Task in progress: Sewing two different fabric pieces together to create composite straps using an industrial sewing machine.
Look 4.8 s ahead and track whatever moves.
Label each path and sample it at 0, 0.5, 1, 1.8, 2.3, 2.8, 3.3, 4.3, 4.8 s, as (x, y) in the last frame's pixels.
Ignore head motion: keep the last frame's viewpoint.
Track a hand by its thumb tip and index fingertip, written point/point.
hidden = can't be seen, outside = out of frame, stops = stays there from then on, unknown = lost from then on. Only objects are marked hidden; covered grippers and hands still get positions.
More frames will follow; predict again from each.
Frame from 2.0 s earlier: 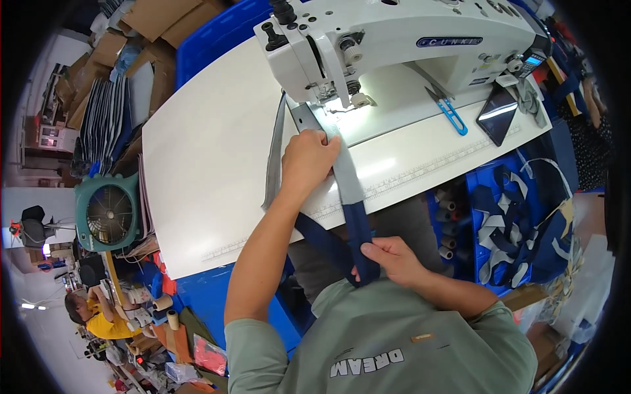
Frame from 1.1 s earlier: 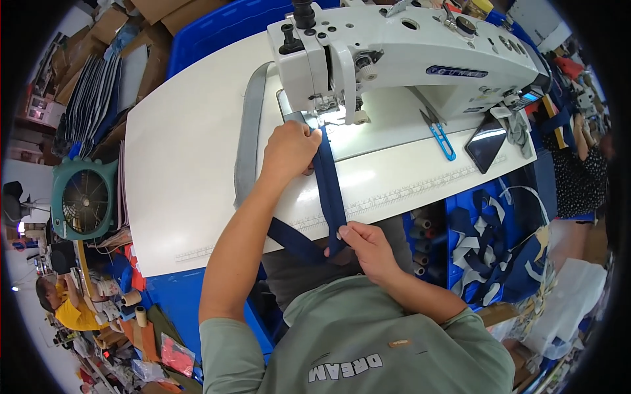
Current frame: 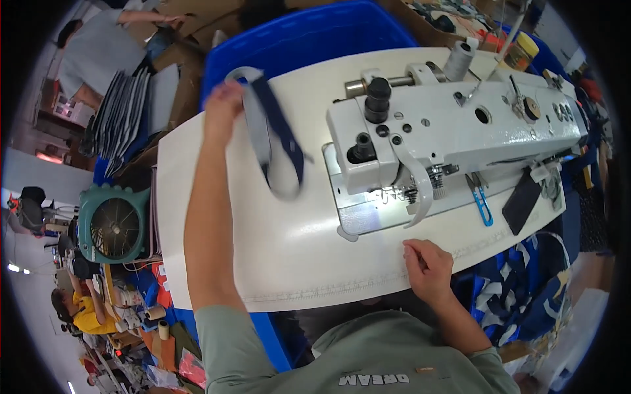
navy and gray fabric strap: hidden (524, 331) (512, 330) (552, 330) (473, 385) outside hidden hidden hidden
left hand: (236, 94)/(235, 91) (257, 172)/(251, 154) (253, 177)/(246, 160) (454, 343)/(479, 299) (396, 317)/(424, 295) (262, 308)/(291, 290) outside outside/(98, 372) (148, 343)/(162, 310)
right hand: (409, 250)/(408, 245) (417, 300)/(419, 298) (498, 341)/(501, 338) (556, 350)/(569, 327) (503, 353)/(526, 316) (382, 358)/(347, 325) (389, 260)/(372, 247) (318, 324)/(315, 297) outside

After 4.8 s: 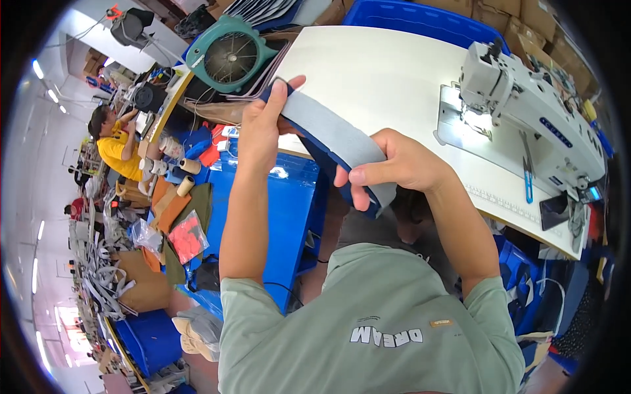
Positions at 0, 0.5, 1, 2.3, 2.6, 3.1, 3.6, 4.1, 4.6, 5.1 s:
navy and gray fabric strap: (330, 133) (277, 162) (262, 167) (447, 163) (434, 159) (440, 166) stops
left hand: (274, 80)/(296, 80) (190, 126)/(199, 116) (194, 126)/(204, 105) (448, 113)/(440, 115) (444, 107)/(438, 109) (447, 112)/(443, 113) (451, 115)/(447, 113) stops
right hand: (351, 182)/(342, 185) (355, 237)/(343, 233) (344, 220)/(334, 207) (448, 213)/(454, 202) (527, 196)/(489, 179) (438, 210)/(422, 211) (436, 215)/(431, 230) (430, 217)/(431, 229) (427, 218)/(429, 230) (423, 218)/(419, 223)

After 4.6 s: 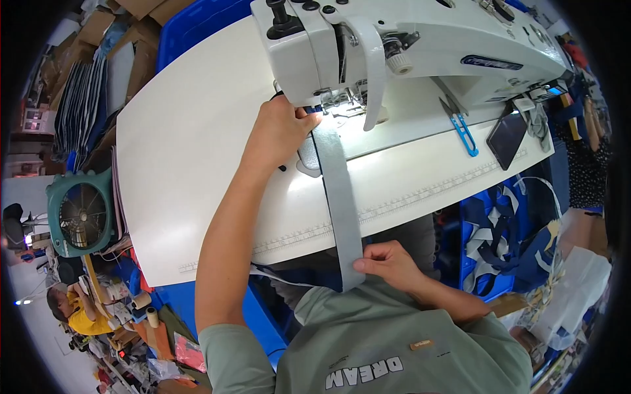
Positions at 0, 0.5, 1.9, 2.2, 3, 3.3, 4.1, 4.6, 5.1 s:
navy and gray fabric strap: (339, 197) (336, 201) (345, 215) (345, 207) (346, 212) (347, 217) (332, 225) (349, 237) (360, 247)
left hand: (317, 120)/(303, 125) (315, 120)/(304, 119) (329, 152)/(317, 136) (325, 159)/(321, 151) (325, 177)/(328, 159) (334, 168)/(331, 146) (315, 228)/(312, 227) (344, 286)/(354, 289) (354, 290)/(363, 293)
right hand: (353, 267)/(364, 274) (349, 269)/(349, 272) (355, 249)/(357, 258) (358, 245)/(358, 250) (357, 249)/(362, 257) (362, 255)/(363, 265) (350, 253)/(341, 251) (367, 295)/(367, 284) (374, 305)/(376, 304)

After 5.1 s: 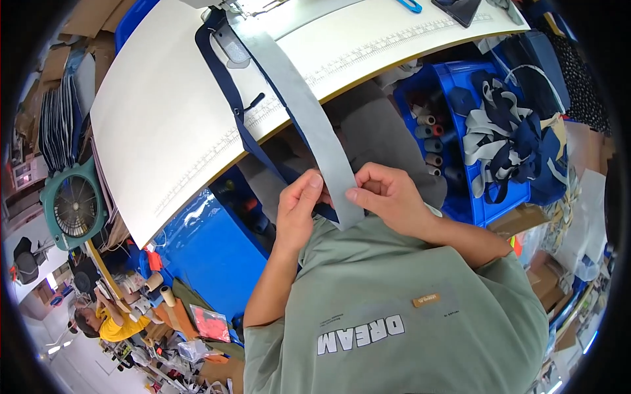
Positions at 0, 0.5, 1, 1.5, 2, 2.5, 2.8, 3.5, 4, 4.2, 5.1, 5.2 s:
navy and gray fabric strap: (311, 123) (309, 131) (313, 132) (311, 130) (303, 120) (311, 136) (284, 96) (293, 109) (286, 92) (286, 85) (254, 82) (261, 79)
left hand: (316, 176)/(333, 182) (329, 199)/(344, 192) (339, 206)/(350, 199) (334, 207)/(350, 199) (333, 204)/(347, 199) (294, 91)/(286, 93) (249, 103)/(242, 96) (278, 92)/(268, 75) (278, 68)/(266, 46) (274, 66)/(265, 43) (300, 157)/(290, 159) (303, 165)/(303, 162)
right hand: (350, 194)/(354, 194) (355, 221)/(360, 221) (361, 218)/(368, 215) (358, 215)/(366, 213) (363, 184)/(361, 175) (357, 204)/(348, 195) (352, 207)/(344, 197) (353, 205)/(343, 194) (339, 154)/(321, 144) (326, 122)/(309, 112) (281, 87)/(267, 72) (290, 95)/(279, 73)

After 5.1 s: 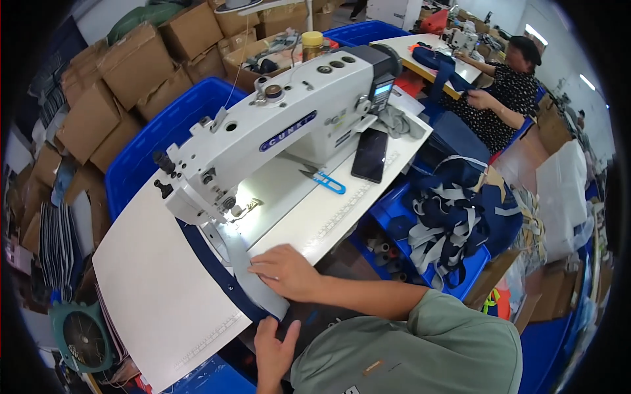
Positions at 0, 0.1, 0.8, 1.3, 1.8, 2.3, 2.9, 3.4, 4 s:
navy and gray fabric strap: (246, 276) (252, 276) (267, 283) (266, 278) (248, 261) (254, 263) (258, 269) (247, 254) (230, 254)
left hand: (289, 322)/(282, 324) (293, 327)/(291, 325) (285, 313)/(297, 319) (285, 308)/(294, 320) (269, 281)/(260, 268) (249, 248)/(240, 235) (249, 253)/(244, 242) (232, 233)/(226, 225) (212, 231)/(205, 225)
right hand: (266, 278)/(254, 269) (274, 285)/(264, 271) (291, 309)/(304, 314) (306, 306)/(297, 304) (311, 312)/(296, 310) (280, 276)/(265, 271) (270, 263)/(256, 255) (260, 252)/(248, 245) (261, 281)/(248, 271)

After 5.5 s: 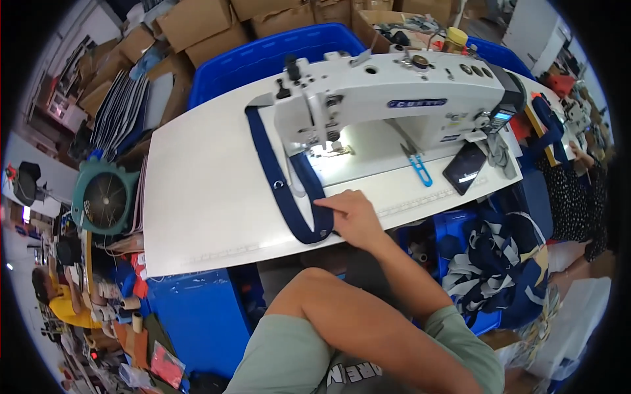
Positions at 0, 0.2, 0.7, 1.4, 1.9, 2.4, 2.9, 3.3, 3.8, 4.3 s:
navy and gray fabric strap: (308, 182) (303, 187) (344, 271) (247, 293) (261, 320) (270, 259) (279, 210) (280, 221) (307, 222) (316, 219)
left hand: (428, 363)/(442, 341) (397, 391)/(419, 366) (364, 300)/(372, 264) (145, 263)/(153, 230) (118, 282)/(106, 243) (95, 167)/(113, 158) (266, 137)/(270, 138) (270, 153)/(267, 141) (291, 162)/(277, 168) (300, 163)/(287, 167)
right hand: (333, 211)/(319, 204) (331, 216)/(318, 207) (380, 332)/(368, 329) unknown

